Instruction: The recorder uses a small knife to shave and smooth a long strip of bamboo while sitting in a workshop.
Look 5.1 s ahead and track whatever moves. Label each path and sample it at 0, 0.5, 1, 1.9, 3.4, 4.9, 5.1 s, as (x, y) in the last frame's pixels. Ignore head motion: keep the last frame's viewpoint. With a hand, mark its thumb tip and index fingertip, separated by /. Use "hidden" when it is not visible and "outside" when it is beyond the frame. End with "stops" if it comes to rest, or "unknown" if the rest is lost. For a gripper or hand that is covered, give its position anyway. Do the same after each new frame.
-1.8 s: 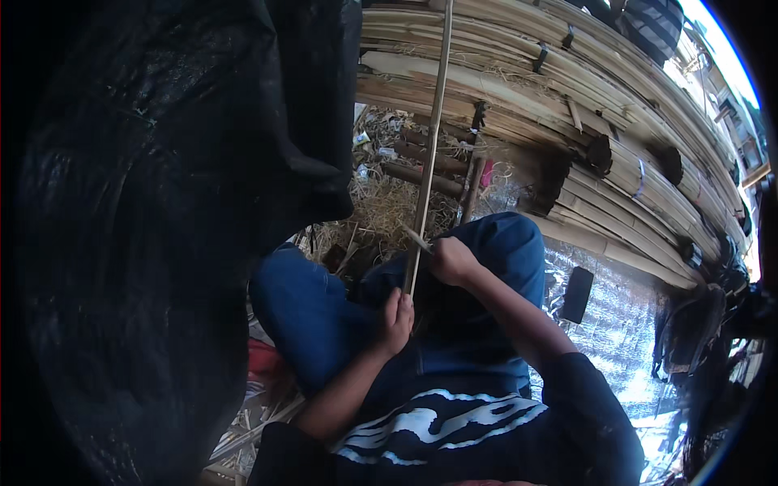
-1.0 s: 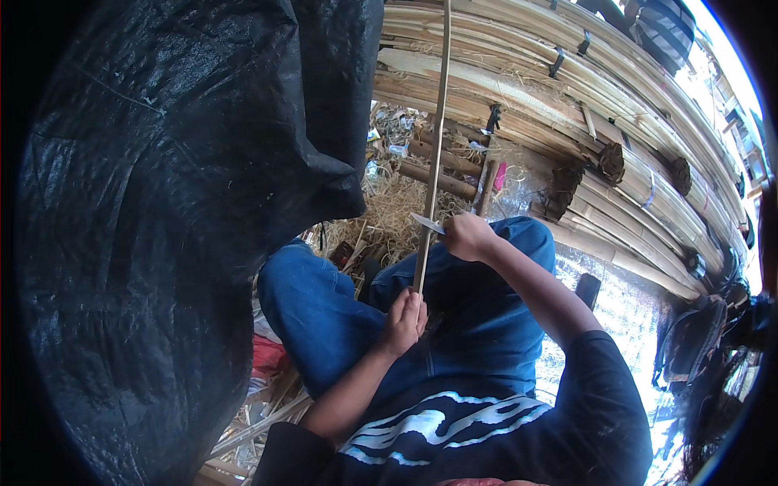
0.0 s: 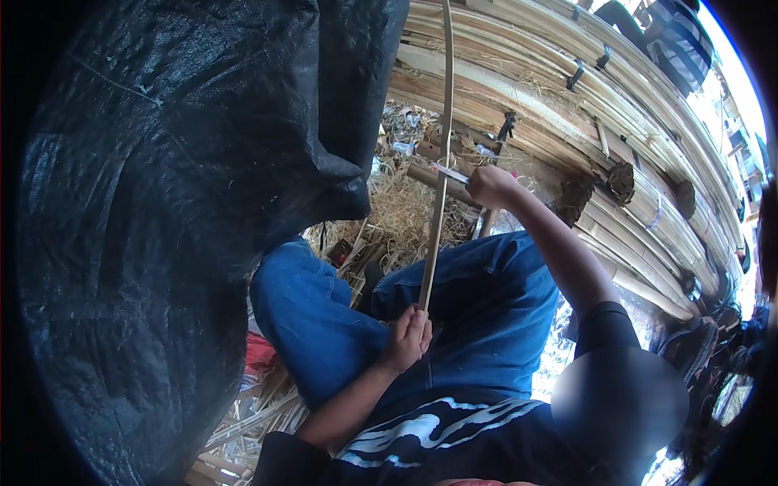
long bamboo strip: (442, 177) (429, 183) (488, 179) (504, 162) (495, 164) (506, 168) (508, 172)
small knife: (456, 176) (431, 178) (457, 180) (509, 186) (498, 192) (506, 187) (510, 191)
left hand: (419, 310)/(426, 324) (416, 316)/(423, 331) (428, 319)/(433, 327) (298, 394)/(289, 385) (352, 334)/(350, 329) unknown
right hand: (470, 188)/(473, 190) (456, 178)/(463, 182) (476, 210)/(478, 210) (492, 196)/(475, 202) (481, 202)/(463, 208) (490, 201)/(483, 210) (493, 202)/(486, 210)

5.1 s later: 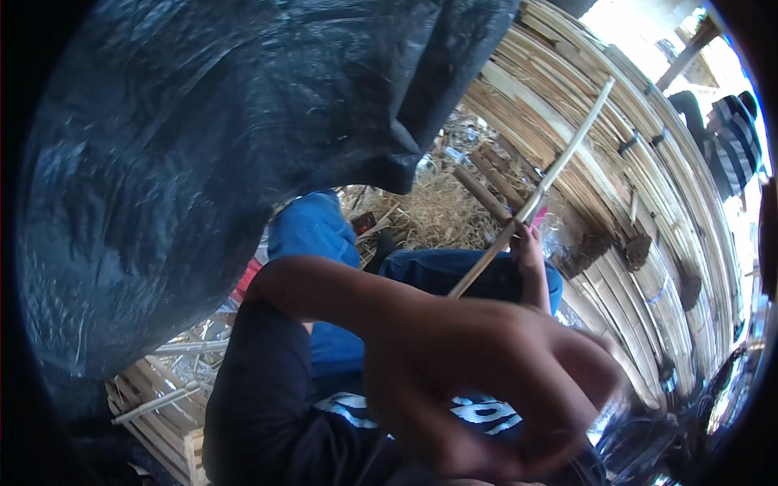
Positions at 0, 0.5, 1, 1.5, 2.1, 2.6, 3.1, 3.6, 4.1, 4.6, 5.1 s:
long bamboo strip: (536, 198) (520, 199) (522, 198) (522, 197) (522, 198) (523, 200) (541, 184) (540, 186) (538, 183) (537, 181) (535, 170)
small knife: (532, 215) (520, 210) (522, 209) (521, 205) (524, 206) (528, 209) (546, 181) (523, 208) (512, 207) (544, 210) (526, 235)
left hand: (472, 482)/(515, 462) (158, 439)/(163, 455) (170, 434)/(170, 440) (213, 456)/(215, 459) (365, 432)/(416, 403) (459, 293)/(460, 300) (467, 272)/(458, 286) (465, 273)/(457, 287) (463, 271)/(453, 289) (465, 268)/(454, 283) (449, 259)/(444, 259)
right hand: (515, 219)/(507, 225) (504, 221)/(498, 225) (508, 218)/(500, 225) (505, 219)/(501, 225) (507, 219)/(504, 228) (516, 214)/(510, 228) (552, 195)/(564, 198) (540, 211)/(547, 211) (513, 230)/(524, 230) (548, 225)/(553, 230) (524, 257)/(532, 261)

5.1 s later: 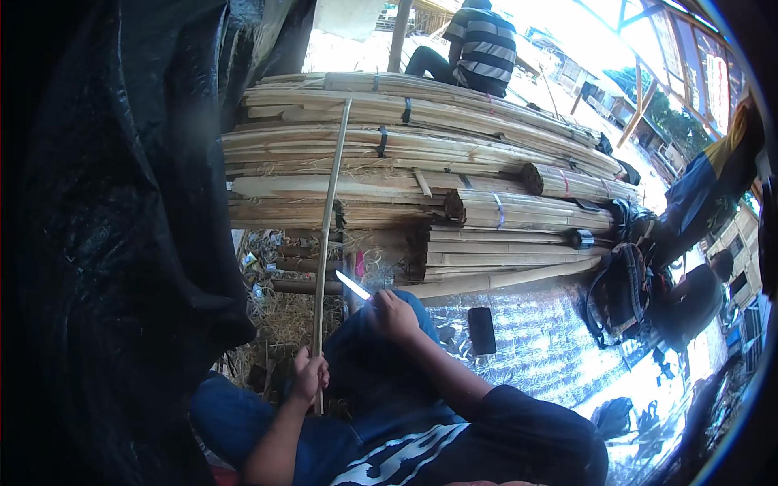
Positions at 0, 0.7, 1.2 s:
long bamboo strip: (325, 237) (330, 262) (319, 257)
left hand: (321, 355)/(319, 357) (334, 444)/(324, 414) (313, 414)/(302, 387)

